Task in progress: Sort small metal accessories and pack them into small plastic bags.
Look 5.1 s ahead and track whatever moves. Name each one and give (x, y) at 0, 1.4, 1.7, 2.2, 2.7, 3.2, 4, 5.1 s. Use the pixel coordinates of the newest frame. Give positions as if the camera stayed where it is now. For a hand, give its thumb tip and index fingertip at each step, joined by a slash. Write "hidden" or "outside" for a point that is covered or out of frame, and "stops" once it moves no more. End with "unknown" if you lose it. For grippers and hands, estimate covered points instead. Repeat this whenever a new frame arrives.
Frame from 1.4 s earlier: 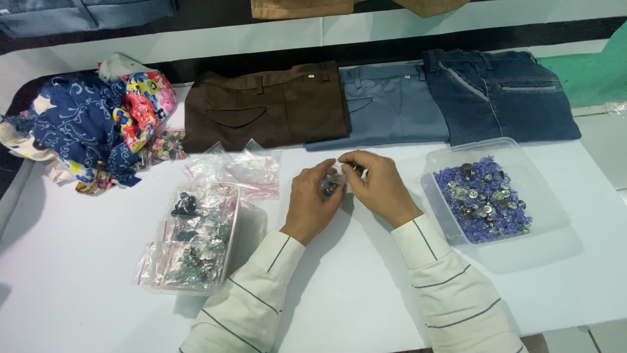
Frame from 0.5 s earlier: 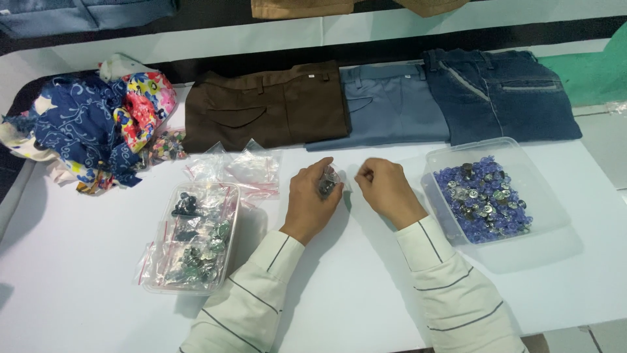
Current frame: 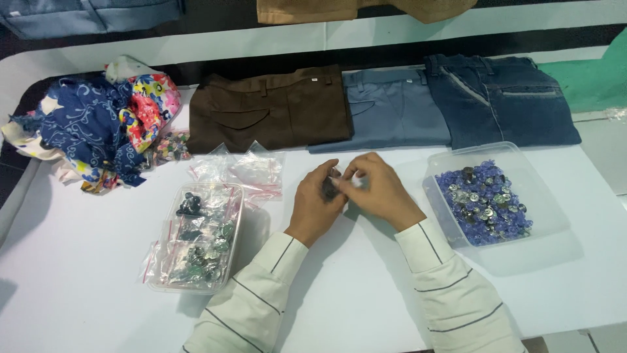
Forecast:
small clear zip bag of silver buttons: (333, 185) (342, 197) (341, 194) (337, 183) (338, 184) (333, 190) (218, 218) (218, 202)
left hand: (348, 188)/(336, 163) (332, 176)/(333, 176) (328, 178)/(329, 177) (314, 176)/(317, 177) (315, 183)/(315, 183) (299, 201)/(295, 184) (184, 225)/(174, 201) (382, 235)/(379, 207)
right hand: (337, 183)/(345, 179) (343, 179)/(339, 153) (339, 188)/(335, 167) (330, 207)/(325, 191) (339, 201)/(335, 193) (335, 198)/(335, 184) (193, 250)/(200, 210) (394, 265)/(396, 231)

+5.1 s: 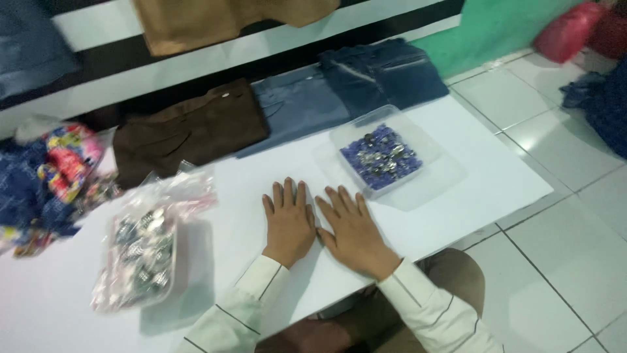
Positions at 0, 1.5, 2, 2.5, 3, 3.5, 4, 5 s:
left hand: (308, 208)/(302, 185) (320, 161)/(316, 145) (321, 160)/(318, 144) (321, 160)/(318, 143) (322, 160)/(318, 143) (313, 141)/(313, 126) (319, 145)/(326, 134) (342, 152)/(343, 149)
right hand: (318, 228)/(316, 200) (363, 141)/(362, 134) (371, 146)/(375, 144) (360, 151)/(354, 145) (356, 161)/(349, 154) (379, 138)/(373, 137) (370, 139)/(365, 140) (378, 160)/(376, 156)

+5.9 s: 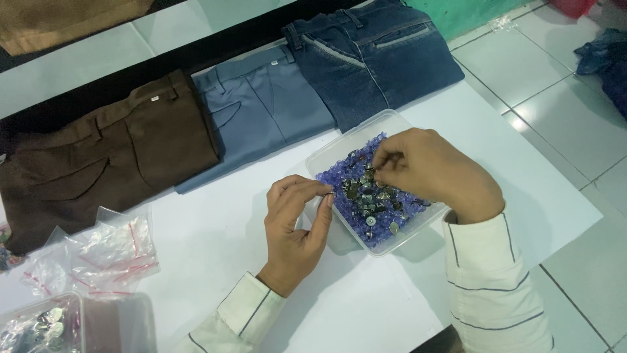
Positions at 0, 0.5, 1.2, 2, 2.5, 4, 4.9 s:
small silver metal button: (332, 191) (333, 192) (330, 193) (306, 189) (234, 216) (227, 245) (227, 244)
small silver metal button: hidden hidden hidden (306, 180) (249, 224) (237, 243) (237, 242)
left hand: (326, 195)/(331, 192) (329, 198)/(332, 193) (326, 199)/(331, 193) (304, 194)/(307, 185) (235, 216)/(236, 208) (215, 250)/(215, 239) (235, 269)/(245, 259)
right hand: (378, 171)/(375, 168) (375, 182)/(375, 182) (378, 184)/(375, 185) (317, 182)/(305, 175) (256, 231)/(249, 228) (249, 238)/(243, 230) (372, 229)/(403, 257)

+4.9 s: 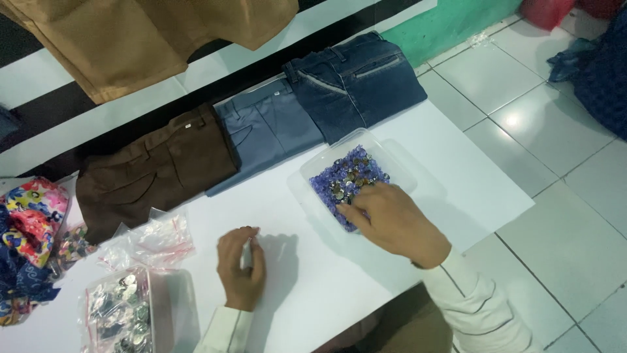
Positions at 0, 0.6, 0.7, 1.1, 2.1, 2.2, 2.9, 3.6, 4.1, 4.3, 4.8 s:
left hand: (250, 241)/(256, 233) (269, 244)/(276, 233) (269, 244)/(275, 232) (268, 242)/(276, 233) (336, 179)/(347, 173) (337, 179)/(347, 172) (318, 180)/(324, 168) (313, 181)/(317, 171) (312, 184)/(314, 174) (307, 188)/(308, 178) (231, 221)/(225, 208)
right hand: (341, 208)/(364, 228) (351, 192)/(363, 211) (342, 212)/(367, 213) (359, 181)/(354, 175) (376, 187)/(367, 184) (375, 187)/(367, 184) (363, 203)/(363, 205) (356, 180)/(350, 177) (350, 182)/(345, 178) (346, 178)/(343, 175) (262, 199)/(256, 196)

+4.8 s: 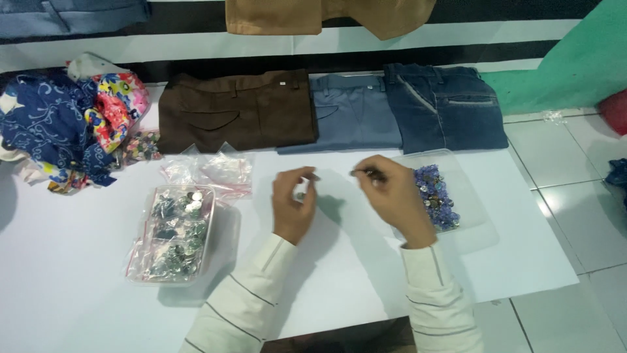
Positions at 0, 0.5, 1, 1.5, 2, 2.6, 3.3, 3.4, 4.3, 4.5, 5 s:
small silver metal button: (315, 177) (301, 187) (306, 189) stops
small silver metal button: (353, 174) (315, 186) (312, 189) (312, 190) (311, 191) (304, 199) stops
left hand: (310, 183)/(314, 169) (297, 188)/(297, 178) (300, 191)/(300, 180) (296, 189)/(298, 181) (299, 198)/(298, 187) (296, 229)/(294, 216) (403, 228)/(410, 218) (407, 207)/(417, 199) (416, 194)/(423, 193) (443, 184)/(452, 185) (417, 177)/(429, 174)
right hand: (357, 174)/(353, 169) (321, 187)/(317, 185) (316, 189)/(314, 188) (318, 192)/(315, 189) (314, 200)/(316, 190) (332, 239)/(341, 257) (362, 289)/(374, 300) (363, 285)/(373, 292) (365, 283)/(383, 302) (363, 286)/(375, 296) (360, 283)/(370, 291)

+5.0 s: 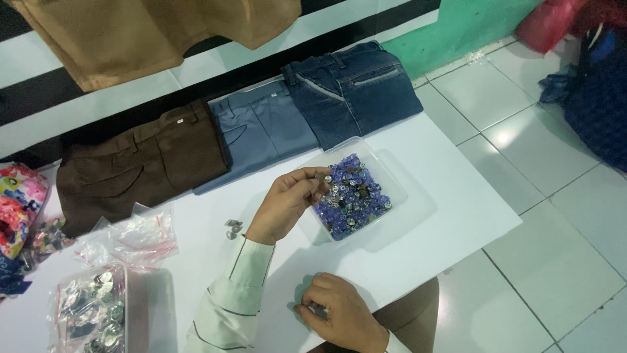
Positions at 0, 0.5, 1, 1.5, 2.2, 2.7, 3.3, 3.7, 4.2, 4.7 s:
left hand: (319, 181)/(332, 173) (309, 190)/(314, 172) (307, 199)/(315, 185) (306, 196)/(316, 185) (305, 194)/(316, 185) (307, 195)/(317, 185) (307, 196)/(317, 185) (306, 195)/(316, 185) (309, 194)/(316, 183) (313, 193)/(316, 188)
right hand: (297, 307)/(309, 312) (297, 300)/(298, 299) (338, 198)/(332, 176) (356, 180)/(345, 175) (356, 185)/(348, 168) (355, 185)/(342, 168) (339, 192)/(333, 182) (343, 184)/(333, 172) (336, 184)/(334, 182) (338, 182)/(335, 179)

